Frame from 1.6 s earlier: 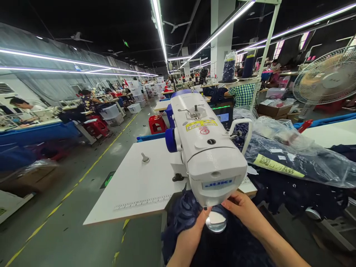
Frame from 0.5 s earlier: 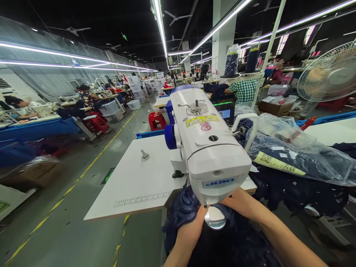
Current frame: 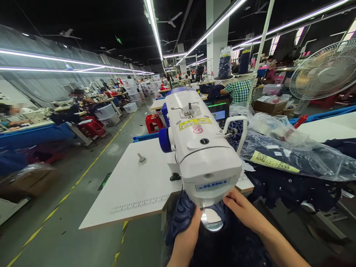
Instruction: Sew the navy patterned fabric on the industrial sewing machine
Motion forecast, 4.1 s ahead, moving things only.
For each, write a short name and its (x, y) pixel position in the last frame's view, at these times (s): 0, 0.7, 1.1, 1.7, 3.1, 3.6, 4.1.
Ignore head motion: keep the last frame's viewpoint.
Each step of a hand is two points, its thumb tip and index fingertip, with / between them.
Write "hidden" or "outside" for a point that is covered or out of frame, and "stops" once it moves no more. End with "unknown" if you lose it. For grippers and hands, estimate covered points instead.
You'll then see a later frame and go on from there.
navy patterned fabric: (211, 241) (212, 242) (211, 242) (212, 241) (207, 244) (207, 245) (212, 259)
left hand: (198, 203)/(193, 196) (197, 205)/(191, 193) (197, 203)/(193, 192) (197, 202)/(194, 191) (190, 205)/(190, 200) (188, 205)/(192, 208) unknown
right hand: (224, 197)/(220, 197) (224, 199)/(222, 197) (223, 199)/(222, 197) (223, 198)/(221, 197) (219, 198)/(213, 191) (222, 202)/(221, 202) (267, 229)/(262, 231)

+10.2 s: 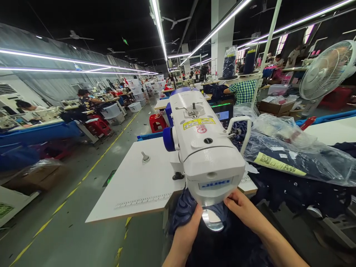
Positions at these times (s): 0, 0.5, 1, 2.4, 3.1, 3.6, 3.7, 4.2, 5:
navy patterned fabric: (212, 241) (213, 241) (214, 242) (200, 247) (212, 253) (220, 259) (223, 266) (216, 252) (214, 226)
left hand: (199, 199)/(197, 189) (201, 201)/(200, 191) (200, 200)/(197, 192) (184, 209)/(190, 209) (175, 208)/(175, 217) (211, 236)/(205, 259) (218, 246)/(211, 266) (205, 224)/(201, 219) (205, 204)/(200, 199)
right hand: (224, 198)/(222, 197) (224, 198)/(224, 198) (225, 198)/(224, 199) (221, 199)/(215, 191) (261, 228)/(259, 229) (240, 231)/(228, 226) (223, 241)/(215, 244) (225, 218)/(232, 229) (219, 161)/(219, 162)

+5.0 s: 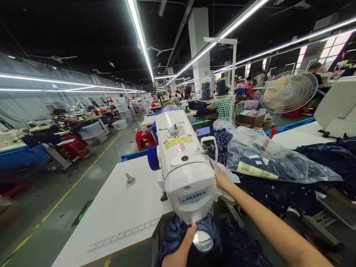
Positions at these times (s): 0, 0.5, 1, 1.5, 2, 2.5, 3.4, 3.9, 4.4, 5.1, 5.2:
navy patterned fabric: (205, 247) (205, 254) (204, 265) stops
left hand: (195, 222)/(189, 219) (198, 217)/(192, 216) (193, 224)/(189, 213) (195, 223)/(193, 216) (195, 222)/(193, 220) (194, 221)/(190, 210) (190, 218)/(189, 207) (189, 215)/(187, 205) (189, 217)/(185, 204) (188, 215)/(188, 206) (188, 216)/(187, 207)
right hand: (206, 175)/(207, 176) (210, 173)/(210, 172) (211, 212)/(208, 207) (209, 217)/(208, 219) (218, 218)/(206, 215) (211, 224)/(200, 221) (213, 212)/(211, 213) stops

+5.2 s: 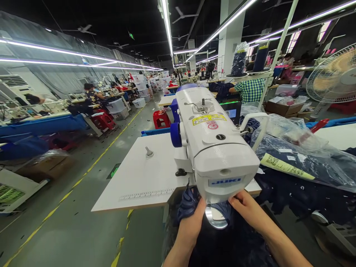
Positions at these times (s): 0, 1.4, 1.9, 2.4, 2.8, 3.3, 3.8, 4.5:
navy patterned fabric: (215, 239) (202, 238) (212, 244) (210, 249) (213, 263) (218, 262) (222, 261) (212, 253)
left hand: (203, 194)/(202, 185) (188, 203)/(194, 203) (179, 201)/(181, 198) (179, 206)/(185, 204) (201, 228)/(214, 239) (210, 239)/(225, 260) (207, 229)/(211, 237) (208, 239)/(211, 234)
right hand: (229, 197)/(228, 197) (224, 197)/(219, 188) (237, 215)/(235, 219) (270, 246)/(270, 243) (215, 236)/(209, 233) (234, 233)/(229, 234) (241, 228)/(233, 226) (224, 257)/outside

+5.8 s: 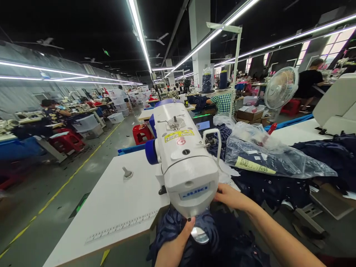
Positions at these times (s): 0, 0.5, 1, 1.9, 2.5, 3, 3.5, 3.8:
navy patterned fabric: (205, 245) (207, 228) (201, 243) (202, 258) stops
left hand: (198, 211)/(191, 203) (194, 214)/(193, 211) (198, 213)/(195, 213) (193, 215)/(191, 210) (194, 213)/(189, 209) (194, 213)/(191, 210) (192, 215)/(193, 209) (190, 215)/(190, 209)

